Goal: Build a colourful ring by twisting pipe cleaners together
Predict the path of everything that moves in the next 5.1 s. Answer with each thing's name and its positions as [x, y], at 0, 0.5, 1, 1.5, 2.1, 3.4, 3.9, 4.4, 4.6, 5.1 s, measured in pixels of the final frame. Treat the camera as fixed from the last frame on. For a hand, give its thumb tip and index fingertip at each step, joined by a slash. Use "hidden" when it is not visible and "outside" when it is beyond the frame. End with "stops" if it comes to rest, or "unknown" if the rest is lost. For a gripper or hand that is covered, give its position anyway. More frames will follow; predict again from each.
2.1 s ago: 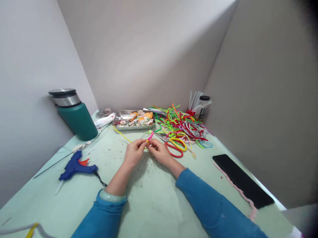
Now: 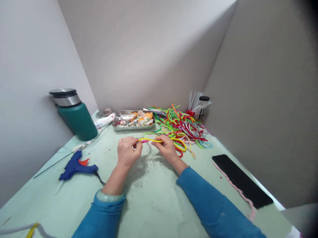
thin wire hoop wrapped with pink and green pipe cleaners: [145, 141] [148, 143] [147, 134] [144, 131] [153, 139] [148, 135] [147, 136] [150, 138] [152, 140] [149, 142]
yellow pipe cleaner: [152, 140] [148, 138] [148, 135] [147, 135] [150, 140] [147, 144] [149, 141] [148, 144] [149, 145] [152, 142]
left hand: [139, 142]/[140, 146] [136, 140]/[137, 146] [136, 137]/[137, 133] [134, 134]/[133, 136] [147, 140]/[147, 141] [144, 143]/[146, 145] [145, 144]/[144, 146] [146, 145]/[147, 147] [147, 148]/[148, 151] [149, 147]/[147, 151]
right hand: [152, 143]/[154, 143] [158, 137]/[158, 141] [159, 137]/[157, 139] [159, 139]/[157, 137] [148, 148]/[145, 145] [150, 147]/[150, 151] [154, 143]/[153, 147] [152, 146]/[150, 148] [152, 146]/[150, 147] [153, 143]/[151, 143]

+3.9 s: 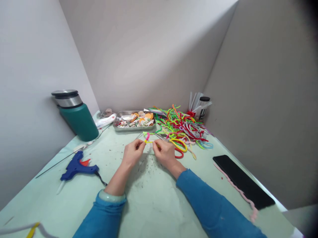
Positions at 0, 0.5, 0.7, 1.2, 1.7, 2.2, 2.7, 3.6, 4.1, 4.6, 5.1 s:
thin wire hoop wrapped with pink and green pipe cleaners: [148, 136] [150, 138] [152, 141] [150, 143] [153, 146] [151, 141] [145, 133] [152, 135] [147, 131] [147, 136] [147, 135]
left hand: [145, 144]/[145, 147] [146, 145]/[148, 147] [147, 148]/[149, 152] [150, 147]/[148, 152] [147, 144]/[146, 150] [140, 140]/[141, 136] [135, 135]/[135, 136] [144, 140]/[146, 140] [141, 139]/[143, 138] [142, 143]/[144, 143] [143, 142]/[143, 143]
right hand: [155, 144]/[154, 147] [153, 146]/[151, 148] [153, 146]/[150, 148] [154, 143]/[152, 144] [158, 138]/[157, 139] [155, 141]/[154, 143] [163, 136]/[159, 136] [150, 146]/[148, 148] [147, 151]/[145, 154] [151, 148]/[148, 149] [155, 143]/[153, 142]

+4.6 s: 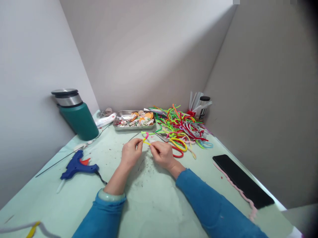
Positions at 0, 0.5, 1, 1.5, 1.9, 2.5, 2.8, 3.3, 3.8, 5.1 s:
thin wire hoop wrapped with pink and green pipe cleaners: [147, 136] [147, 134] [145, 134] [144, 134] [150, 139] [148, 140] [151, 142] [152, 139] [154, 138] [154, 137]
yellow pipe cleaner: [148, 143] [149, 140] [148, 141] [152, 134] [156, 135] [163, 135] [163, 134] [155, 120] [158, 128] [153, 127]
left hand: [142, 142]/[144, 142] [143, 141]/[143, 143] [140, 141]/[141, 141] [140, 141]/[142, 140] [147, 147]/[150, 148] [148, 149]/[151, 151] [151, 150]/[152, 152] [147, 143]/[146, 147] [147, 144]/[147, 153] [150, 145]/[151, 146]
right hand: [151, 147]/[148, 149] [155, 143]/[153, 142] [145, 155]/[144, 154] [147, 147]/[147, 135] [153, 143]/[151, 142] [151, 144]/[151, 145] [153, 142]/[152, 144] [151, 143]/[150, 148] [152, 141]/[152, 146] [153, 141]/[153, 145]

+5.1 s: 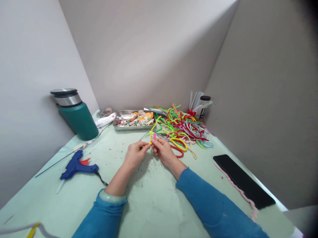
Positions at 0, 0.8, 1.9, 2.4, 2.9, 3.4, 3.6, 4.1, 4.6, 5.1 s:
thin wire hoop wrapped with pink and green pipe cleaners: [154, 137] [152, 135] [145, 132] [145, 131] [147, 132] [137, 127] [139, 127] [146, 131] [148, 134] [150, 135]
yellow pipe cleaner: [154, 127] [150, 129] [149, 141] [149, 142] [149, 142] [144, 137] [147, 139] [151, 136] [166, 135] [167, 136]
left hand: [150, 145]/[151, 146] [147, 143]/[148, 142] [139, 138]/[140, 138] [138, 137]/[140, 138] [139, 138]/[140, 140] [129, 135]/[131, 136] [131, 135]/[132, 136] [141, 139]/[143, 138] [144, 142]/[146, 143] [145, 143]/[148, 143]
right hand: [153, 141]/[153, 145] [151, 144]/[149, 147] [151, 145]/[150, 146] [152, 145]/[149, 145] [153, 145]/[149, 143] [162, 137]/[159, 134] [166, 136]/[162, 136] [144, 140]/[138, 145] [150, 140]/[149, 145] [151, 142]/[150, 147]

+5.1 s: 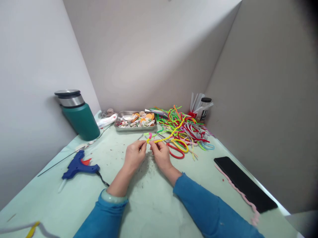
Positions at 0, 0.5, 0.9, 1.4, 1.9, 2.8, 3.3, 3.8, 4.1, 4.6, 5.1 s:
yellow pipe cleaner: [167, 138] [163, 131] [149, 125] [144, 127] [147, 131] [148, 131] [147, 131] [154, 137] [155, 136] [156, 135] [158, 135]
left hand: [146, 144]/[148, 144] [149, 148]/[151, 151] [147, 143]/[148, 148] [147, 144]/[148, 154] [147, 143]/[146, 146] [147, 143]/[149, 146] [149, 147]/[152, 146] [145, 143]/[147, 143] [146, 144]/[149, 144] [146, 146]/[150, 148] [150, 148]/[149, 155]
right hand: [152, 143]/[151, 148] [151, 143]/[151, 146] [152, 141]/[150, 147] [151, 140]/[153, 147] [153, 140]/[154, 147] [152, 140]/[151, 146] [154, 140]/[157, 137] [154, 141]/[154, 142] [156, 139]/[157, 143] [153, 141]/[154, 144] [151, 142]/[153, 143]

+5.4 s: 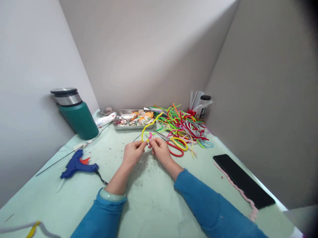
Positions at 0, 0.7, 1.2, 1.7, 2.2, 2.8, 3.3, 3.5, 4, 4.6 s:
yellow pipe cleaner: [149, 125] [148, 125] [150, 128] [148, 130] [151, 130] [148, 131] [151, 135] [147, 137] [156, 131] [151, 130]
left hand: [147, 142]/[145, 151] [148, 143]/[147, 149] [148, 143]/[144, 143] [148, 143]/[147, 146] [149, 145]/[151, 146] [146, 143]/[148, 141] [144, 143]/[146, 142] [144, 143]/[147, 143] [147, 148]/[149, 150] [147, 142]/[146, 150]
right hand: [151, 140]/[150, 144] [152, 139]/[153, 145] [151, 139]/[153, 146] [151, 139]/[153, 146] [154, 136]/[153, 144] [149, 144]/[147, 145] [152, 140]/[152, 138] [150, 141]/[149, 141] [150, 144]/[146, 144] [151, 140]/[150, 144]

